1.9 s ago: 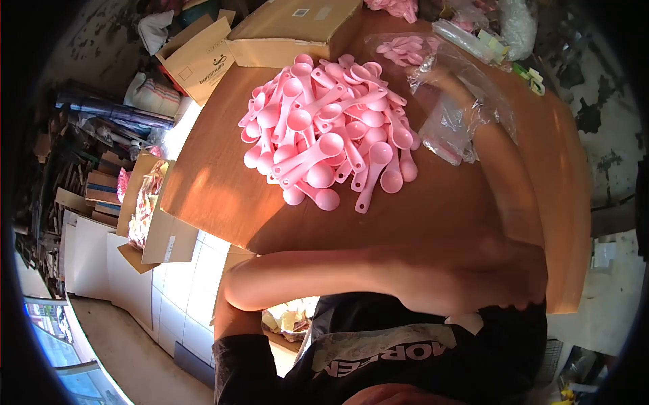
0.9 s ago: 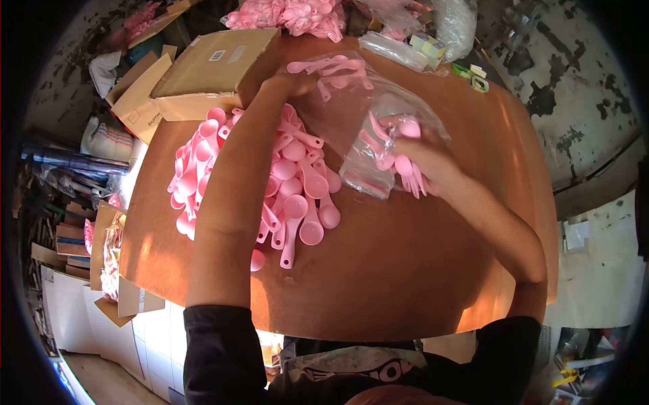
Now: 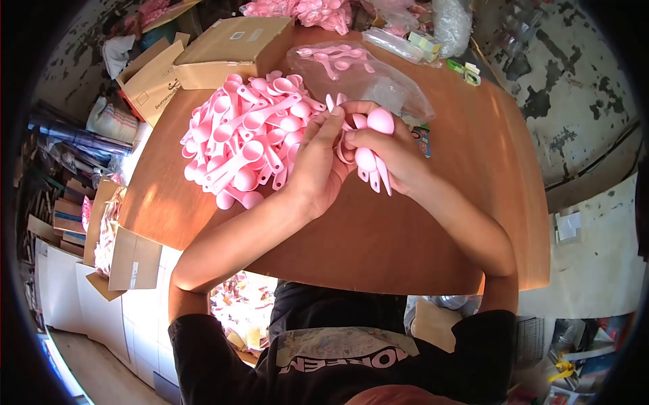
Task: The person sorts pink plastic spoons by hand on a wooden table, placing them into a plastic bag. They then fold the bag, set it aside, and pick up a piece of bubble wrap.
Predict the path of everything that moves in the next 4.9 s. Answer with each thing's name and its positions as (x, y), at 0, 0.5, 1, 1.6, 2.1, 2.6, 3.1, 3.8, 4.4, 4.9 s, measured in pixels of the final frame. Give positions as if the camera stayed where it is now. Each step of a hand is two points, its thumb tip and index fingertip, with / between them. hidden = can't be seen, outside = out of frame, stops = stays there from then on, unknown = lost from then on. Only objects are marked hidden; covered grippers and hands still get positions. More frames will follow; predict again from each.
clear plastic bag: (365, 81) (365, 81) (365, 81) (358, 83) (359, 75) stops
handful of pink plastic spoons: (363, 142) (288, 118) (251, 80) hidden hidden hidden hidden hidden hidden hidden
handful of pink plastic spoons: (341, 59) (341, 59) (341, 59) (341, 59) (341, 59) (341, 59) (325, 62) (322, 74) (329, 74) (360, 71)
left hand: (333, 109)/(352, 112) (233, 106)/(245, 94) (237, 91)/(235, 77) (301, 118)/(302, 97) (362, 109)/(378, 82) (362, 105)/(377, 74) (358, 109)/(371, 78) (357, 107)/(369, 85) (355, 105)/(371, 79) (363, 115)/(377, 90)
right hand: (350, 137)/(342, 112) (294, 99)/(288, 78) (263, 92)/(269, 56) (396, 130)/(386, 126) (364, 82)/(359, 66) (342, 61)/(345, 48) (320, 75)/(312, 59) (324, 87)/(321, 65) (329, 82)/(327, 62) (353, 70)/(363, 61)

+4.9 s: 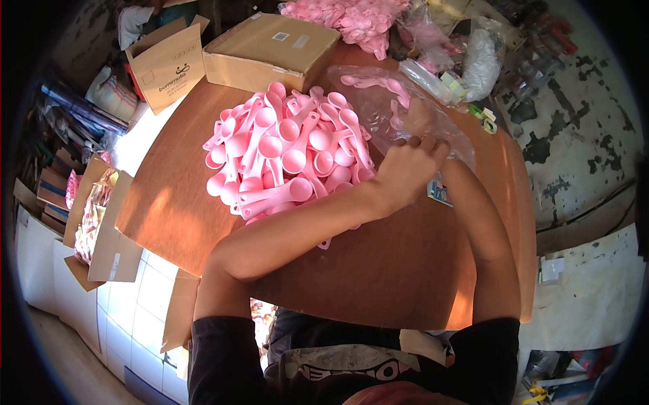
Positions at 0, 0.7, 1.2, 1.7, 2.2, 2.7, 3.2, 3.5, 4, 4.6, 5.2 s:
clear plastic bag: (404, 109) (397, 100) (396, 102) (400, 104) (430, 129) (438, 151) (444, 159) (444, 159) (426, 157) (419, 126) (401, 105)
handful of pink plastic spoons: (398, 105) (356, 89) (354, 87) (385, 106) (478, 165) (501, 153) (342, 106) (327, 98) hidden hidden hidden
single pink plastic spoon: (357, 81) (357, 81) (357, 81) (357, 81) (357, 81) (357, 81) (357, 81) (357, 81) (357, 81) (357, 81) (369, 107)
left hand: (418, 167)/(439, 148) (416, 148)/(435, 127) (411, 148)/(433, 127) (410, 149)/(430, 128) (423, 138)/(439, 113) (466, 143)/(465, 127) (310, 83)/(315, 81) (321, 86)/(295, 61) (349, 136)/(356, 93) (431, 162)/(443, 147) (451, 184)/(469, 178)
right hand: (398, 107)/(408, 99) (362, 86)/(359, 77) (351, 96)/(349, 87) (389, 129)/(386, 120) (471, 170)/(462, 164) (490, 161)/(479, 132) (370, 101)/(357, 103) (330, 108)/(342, 98) (480, 198)/(467, 189) (429, 188)/(419, 166) (387, 116)/(387, 105)

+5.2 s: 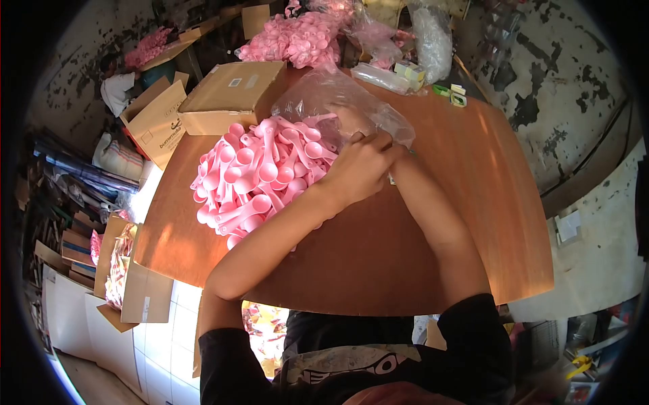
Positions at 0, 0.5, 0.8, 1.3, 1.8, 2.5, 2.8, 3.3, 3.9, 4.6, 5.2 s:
clear plastic bag: (343, 109) (376, 130) (395, 146) (443, 170) (385, 114) (326, 114) stops
single pink plastic spoon: (318, 119) (333, 115) (367, 135) (505, 177) (483, 137) (381, 36) (390, 19) (444, 30) (572, 99) (567, 97) (506, 146)
clear bag containing a few pink spoons: (377, 43) (377, 43) (377, 43) (377, 43) (377, 43) (374, 40) (375, 36) (409, 64) (488, 116) (495, 134) (501, 138)
left hand: (383, 163)/(400, 152) (330, 102)/(327, 98) (330, 116)/(326, 107) (331, 93)/(335, 79) (335, 96)/(351, 91) (296, 127)/(323, 106) (292, 124)/(321, 104) (372, 29)/(381, 4) (476, 14)/(482, 62) (528, 79)/(519, 90) (525, 55)/(524, 87)
right hand: (336, 123)/(335, 113) (344, 124)/(341, 119) (376, 143)/(364, 135) (504, 204)/(483, 195) (486, 155)/(473, 157) (379, 41)/(377, 41) (389, 8)/(386, 3) outside (557, 95)/(542, 78) (547, 71)/(535, 70) (552, 74)/(546, 71)

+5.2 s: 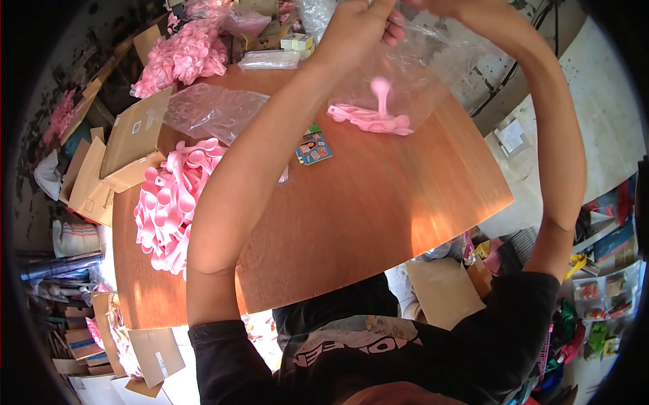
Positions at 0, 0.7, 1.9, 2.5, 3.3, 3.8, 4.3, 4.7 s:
clear bag containing a few pink spoons: (390, 81) (392, 99) (402, 183) (403, 160) (395, 169) (397, 173) (356, 79) (287, 21)
left hand: outside/(395, 23) (352, 121)/(350, 100) (359, 146)/(376, 134) (351, 161)/(353, 153) (381, 163)/(395, 140) (378, 167)/(384, 156) (309, 111)/(316, 74) (203, 244)/(199, 229)
right hand: outside (413, 129)/(413, 118) (440, 170)/(433, 160) (445, 172)/(439, 181) (418, 172)/(412, 146) (429, 189)/(412, 163) (379, 90)/(368, 72) (284, 20)/(288, 13)

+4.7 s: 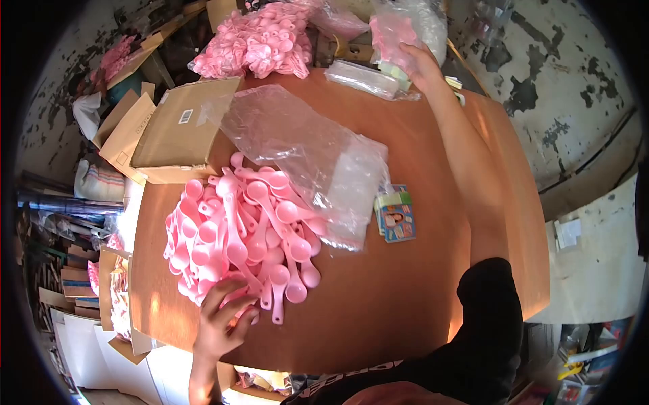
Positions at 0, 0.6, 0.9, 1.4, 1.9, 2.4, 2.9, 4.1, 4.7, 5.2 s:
clear plastic bag: (296, 147) (296, 147) (296, 147) (296, 147) (296, 147) (296, 147) (330, 125) (471, 187) (537, 339) (521, 279)
clear bag containing a few pink spoons: (396, 40) (366, 46) (364, 52) stops
large bag stuffed with clear plastic wrap: (428, 26) (428, 26) (428, 26) (423, 42) (432, 29) (513, 130) (448, 322) (448, 322) (492, 316) (525, 260)
left hand: (252, 310)/(251, 298) (227, 304)/(226, 300) (227, 306)/(227, 303) (226, 313)/(227, 309) (225, 317)/(228, 313) (275, 209)/(253, 162) (270, 125)/(272, 83) (430, 251)/(443, 201) (468, 305)/(491, 298) (537, 273)/(545, 265)
right hand: (400, 44)/(404, 34) (360, 33)/(379, 30) (417, 53)/(422, 52) (422, 51)/(423, 54) (438, 51)/(447, 48) (510, 147)/(515, 124) (538, 218)/(547, 196) (474, 266)/(521, 206) (546, 354)/(555, 344) (508, 310)/(522, 309)

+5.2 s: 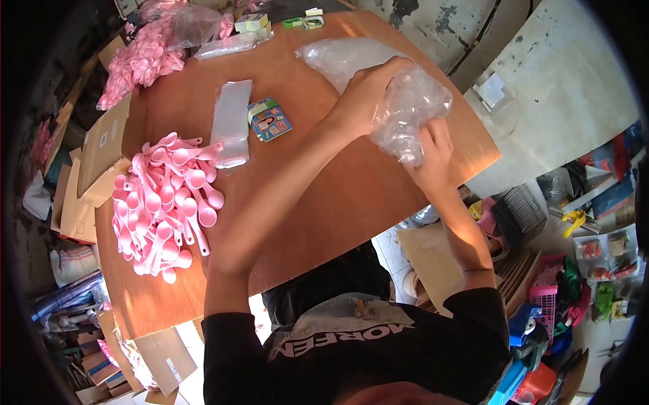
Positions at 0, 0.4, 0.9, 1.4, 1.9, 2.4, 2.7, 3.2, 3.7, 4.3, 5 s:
large bag stuffed with clear plastic wrap: (360, 69) (320, 64) (363, 71) (421, 73) (384, 74) (350, 70) (368, 76) (383, 62) (378, 53) (328, 6) outside
left hand: (399, 82)/(408, 72) (396, 117)/(420, 106) (426, 118)/(435, 107) (422, 129)/(422, 126) (415, 156)/(409, 162) (358, 149)/(359, 144) (316, 84)/(338, 34) (340, 67)/(345, 49) (328, 54)/(336, 37) (310, 9)/(293, 10) (190, 187)/(189, 155)
right hand: (405, 138)/(416, 127) (387, 143)/(387, 126) (469, 84)/(442, 65) (416, 111)/(420, 83) (373, 83)/(365, 68) (341, 94)/(329, 79) (347, 100)/(331, 91) (377, 82)/(360, 72) (388, 55)/(365, 47) (327, 57)/(347, 53) outside/(290, 8)

